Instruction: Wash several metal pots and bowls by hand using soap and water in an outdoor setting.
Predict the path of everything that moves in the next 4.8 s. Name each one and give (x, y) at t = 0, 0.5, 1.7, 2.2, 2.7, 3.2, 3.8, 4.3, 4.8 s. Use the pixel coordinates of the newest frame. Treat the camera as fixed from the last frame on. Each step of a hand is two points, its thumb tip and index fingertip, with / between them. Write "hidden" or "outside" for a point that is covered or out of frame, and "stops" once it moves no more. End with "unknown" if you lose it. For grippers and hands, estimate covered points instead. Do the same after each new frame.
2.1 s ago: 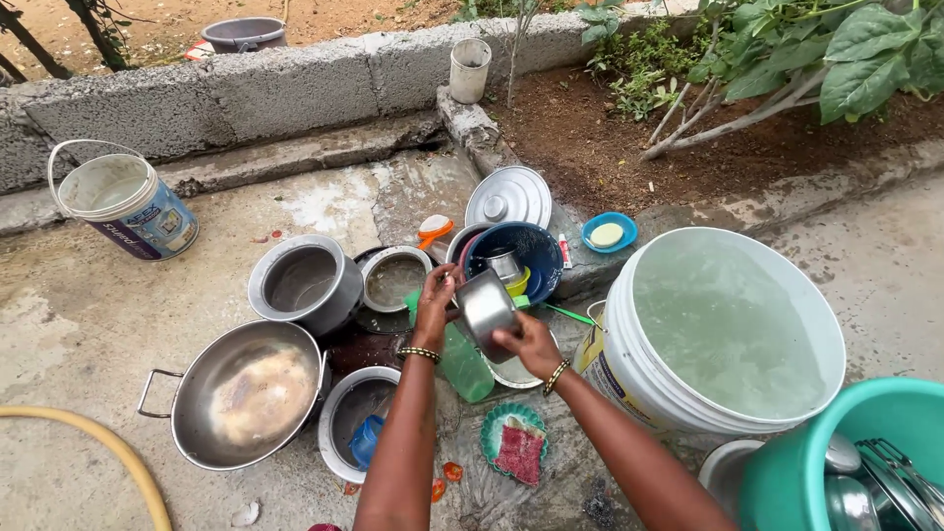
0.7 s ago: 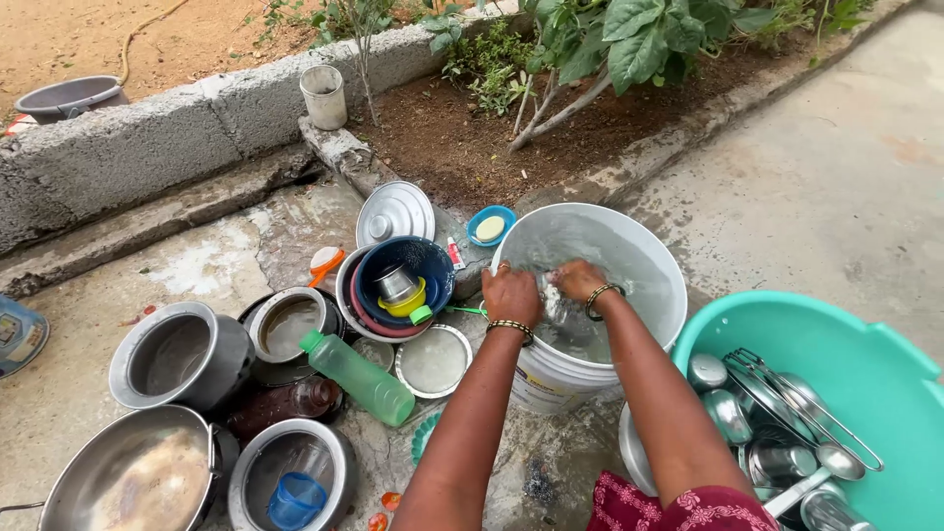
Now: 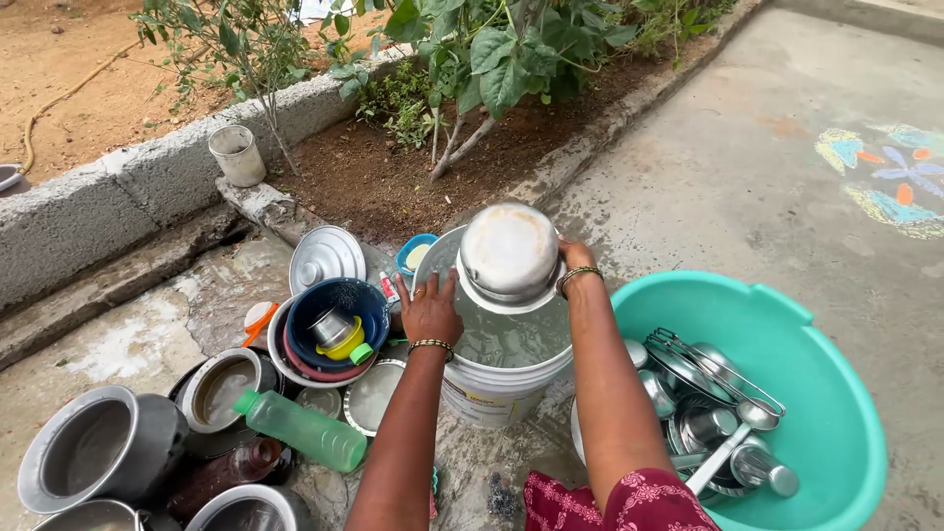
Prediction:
steel pot with flared rim: (509, 258) (722, 299) (697, 349) (711, 343) (711, 343) (711, 343) hidden hidden hidden
steel plate with fluted rim: (375, 397) (375, 397) (375, 397) (375, 397) (375, 397) (361, 417) (360, 426) (354, 415) (320, 388)
pink scrub pad: (413, 481) (413, 481) (413, 481) (413, 481) (404, 501) hidden hidden (410, 512) (406, 491)
left hand: (451, 314)/(451, 267) (450, 317)/(437, 271) (433, 309)/(432, 286) (413, 331)/(397, 302) (380, 441)/(380, 436) (393, 450)/(391, 438) (378, 469)/(382, 455) (373, 442)/(375, 438) (334, 424)/(332, 414)
right hand: (557, 235)/(549, 236) (788, 312)/(775, 301) (790, 373)/(799, 380) (486, 338)/(476, 334) (409, 505)/(395, 481) (406, 496)/(406, 486) (404, 508)/(402, 479) (410, 510)/(405, 482) (409, 493)/(397, 478)

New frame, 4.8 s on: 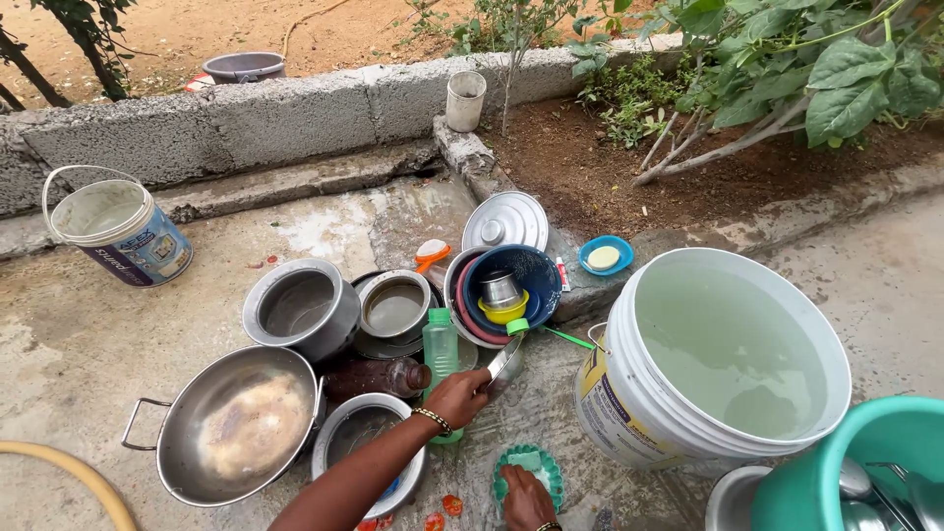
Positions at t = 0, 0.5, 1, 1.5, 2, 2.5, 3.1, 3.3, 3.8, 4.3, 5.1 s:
steel plate with fluted rim: (503, 361) (495, 354) (512, 389) (500, 401) (502, 402) (507, 344) (467, 353) (478, 346) (479, 335) (478, 375) (476, 344)
pink scrub pad: (506, 488) (527, 473) (515, 333) (490, 355) (517, 329) (541, 306) (472, 366) (454, 385) (463, 376) (470, 403) (520, 472)
left hand: (485, 397)/(485, 385) (480, 361)/(482, 340) (497, 408)/(509, 376) (489, 419)/(502, 405) (480, 418)/(486, 413) (467, 329)/(485, 331) (447, 327)/(444, 311) (445, 322)/(443, 309) (458, 327)/(455, 314) (454, 336)/(457, 337) (458, 309)/(455, 302)
right hand: (509, 492)/(502, 471) (527, 496)/(525, 481) (520, 328)/(509, 311) (486, 343)/(496, 349) (495, 323)/(507, 344) (549, 291)/(528, 300) (469, 364)/(459, 334) (466, 380)/(460, 345) (467, 394)/(458, 371) (480, 403)/(463, 383) (515, 455)/(526, 422)

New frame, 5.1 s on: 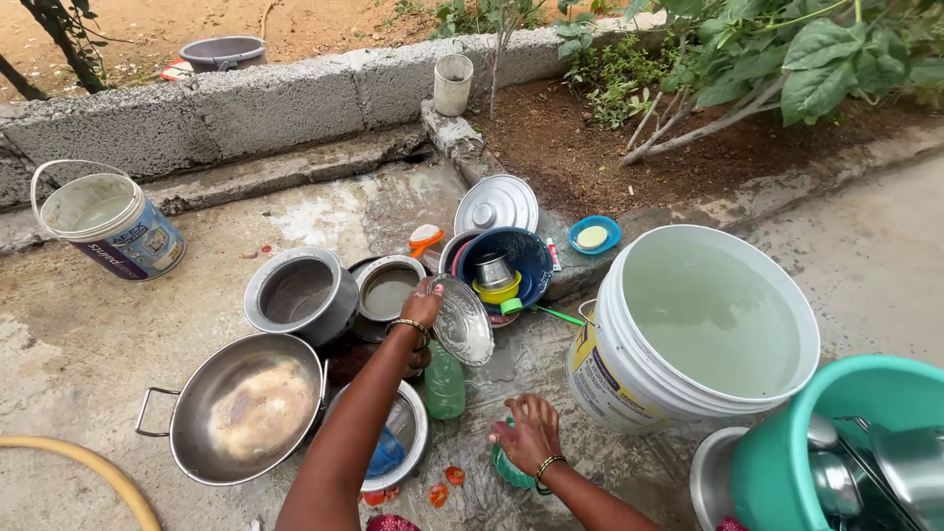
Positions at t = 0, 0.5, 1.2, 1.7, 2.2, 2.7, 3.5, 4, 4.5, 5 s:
steel plate with fluted rim: (460, 320) (512, 314) (514, 302) (548, 276) (537, 288) (528, 281) (665, 338) (694, 300) outside (860, 501)
pink scrub pad: (501, 438) (532, 481) stops
left hand: (441, 286)/(438, 279) (480, 279)/(485, 283) (499, 279)/(492, 266) (516, 270)/(516, 255) (511, 271)/(500, 275) (478, 242)/(478, 248) (651, 346)/(644, 323) (635, 326)/(626, 316) (634, 331)/(624, 326) (626, 328)/(613, 323)
right hand: (497, 422)/(507, 392) (701, 266)/(695, 266) (686, 236)/(686, 234) (568, 227)/(559, 232) (668, 225)/(657, 234) (560, 265)/(556, 273) (659, 330)/(663, 319) (743, 312)/(731, 298) outside outside

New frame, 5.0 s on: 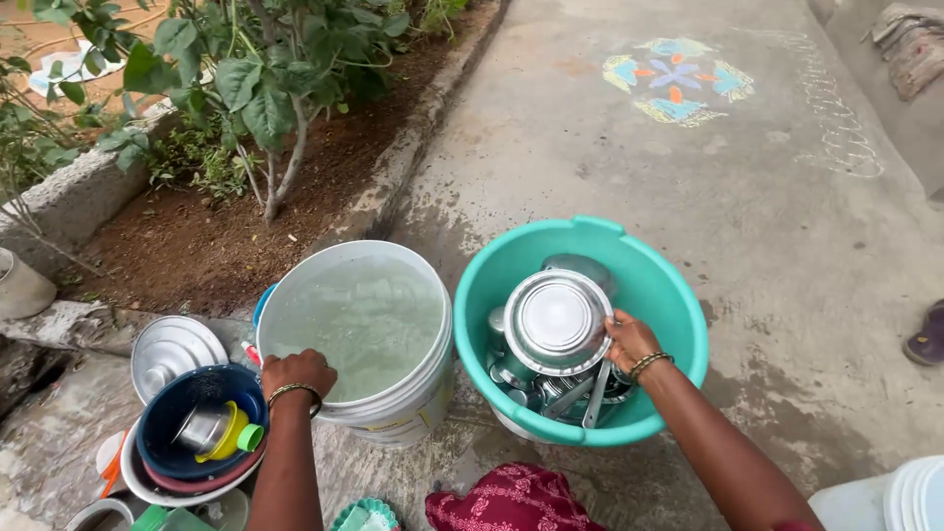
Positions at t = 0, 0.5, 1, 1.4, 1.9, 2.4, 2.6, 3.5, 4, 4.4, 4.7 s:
steel plate with fluted rim: (558, 322) (525, 342) (508, 345) (508, 345) (508, 345) (508, 345) (508, 345) (508, 345) (508, 345) (508, 345) hidden
small rounded steel cup: (204, 428) (204, 428) (204, 428) (204, 428) (204, 428) (204, 428) (204, 428) (218, 448) (185, 507) (218, 516) (219, 512)
pink scrub pad: outside outside outside outside outside outside outside outside (343, 460) outside outside
stack of blue, pink and metal bowls: (201, 434) (201, 434) (201, 434) (201, 434) (185, 436) (181, 442) (198, 463) (190, 477) stops
left hand: (324, 370)/(317, 372) (333, 368)/(328, 371) (298, 353)/(287, 342) (234, 499)/(226, 479) (230, 472)/(219, 462) (240, 481)/(239, 479) (239, 514)/(243, 507) (149, 465)/(173, 470) outside/(139, 524) outside (154, 527)/outside
right hand: (606, 316)/(595, 310) (557, 322)/(563, 327) (352, 499)/(362, 488) outside outside outside outside outside (340, 469)/(345, 450) outside outside/(351, 530)

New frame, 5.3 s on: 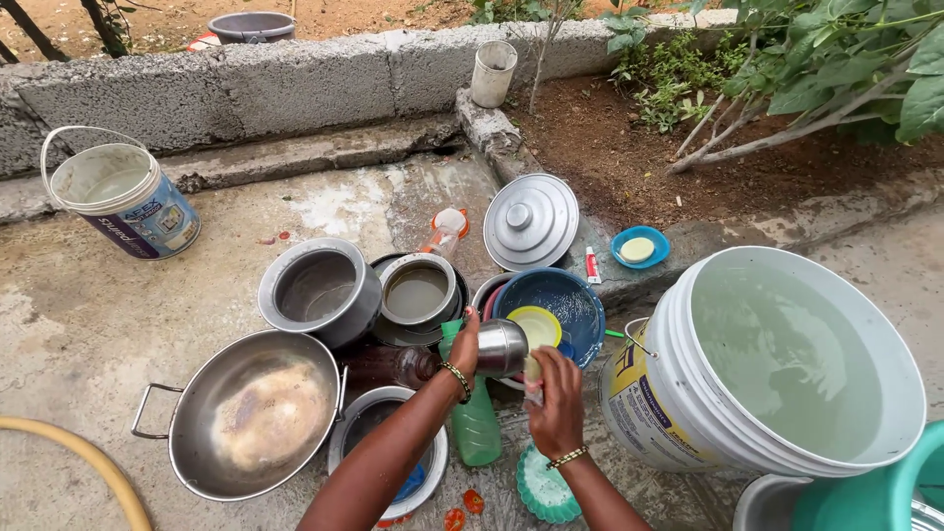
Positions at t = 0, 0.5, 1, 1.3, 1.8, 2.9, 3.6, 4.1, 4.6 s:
small rounded steel cup: (500, 348) (495, 343) (494, 372) (462, 359) (485, 365) (492, 369) (485, 378) (467, 385) (492, 348)
pink scrub pad: (533, 375) (500, 340) (509, 342) (514, 343) hidden hidden hidden hidden hidden
left hand: (472, 308)/(497, 328) (463, 298)/(498, 317) (530, 323)/(502, 330) (508, 332)/(485, 349) (478, 305)/(481, 322) (500, 337)/(509, 338) (487, 335)/(494, 332) (485, 342)/(492, 346) (496, 333)/(496, 319)
right hand: (529, 391)/(534, 356) (472, 371)/(481, 328) (517, 322)/(484, 319) (526, 322)/(511, 316) (510, 314)/(498, 324) (489, 388)/(479, 365) (470, 376)/(469, 355) (480, 411)/(473, 389) (492, 370)/(490, 355)

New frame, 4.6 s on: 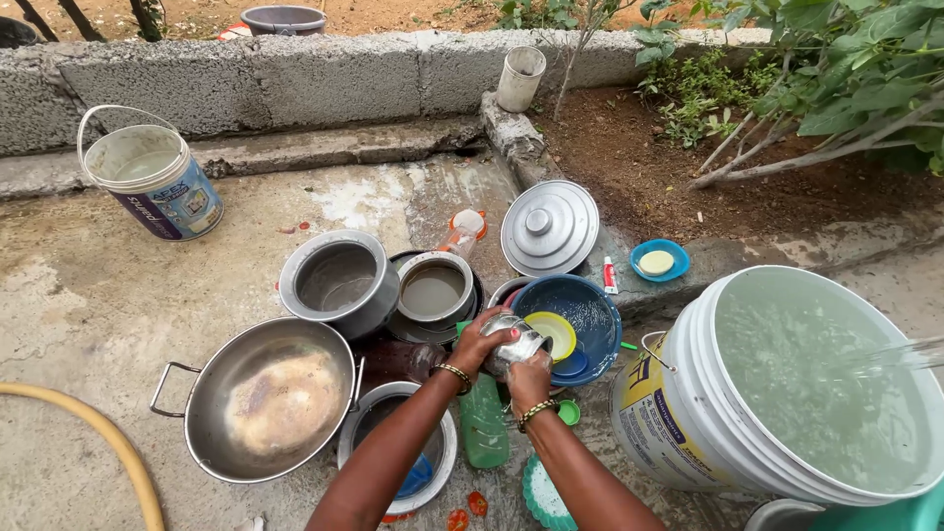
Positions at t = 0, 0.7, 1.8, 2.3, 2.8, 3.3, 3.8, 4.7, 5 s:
small rounded steel cup: (513, 344) (500, 371) (572, 318) (571, 304) (565, 290) (720, 266) (741, 323) (712, 319) (704, 303)
left hand: (510, 334)/(511, 319) (507, 345)/(503, 334) (581, 296)/(541, 281) (553, 276)/(546, 286) (534, 269)/(560, 282) (581, 289)/(588, 294) (727, 381)/(712, 368) (669, 360)/(659, 347) (662, 355)/(650, 346)
right hand: (505, 370)/(503, 355) (494, 405)/(487, 369) (751, 265)/(721, 259) (742, 251)/(737, 252) (581, 265)/(583, 280) (748, 226)/(735, 234) (750, 308)/(756, 315) (752, 299)/(738, 312) (752, 296)/(726, 292)

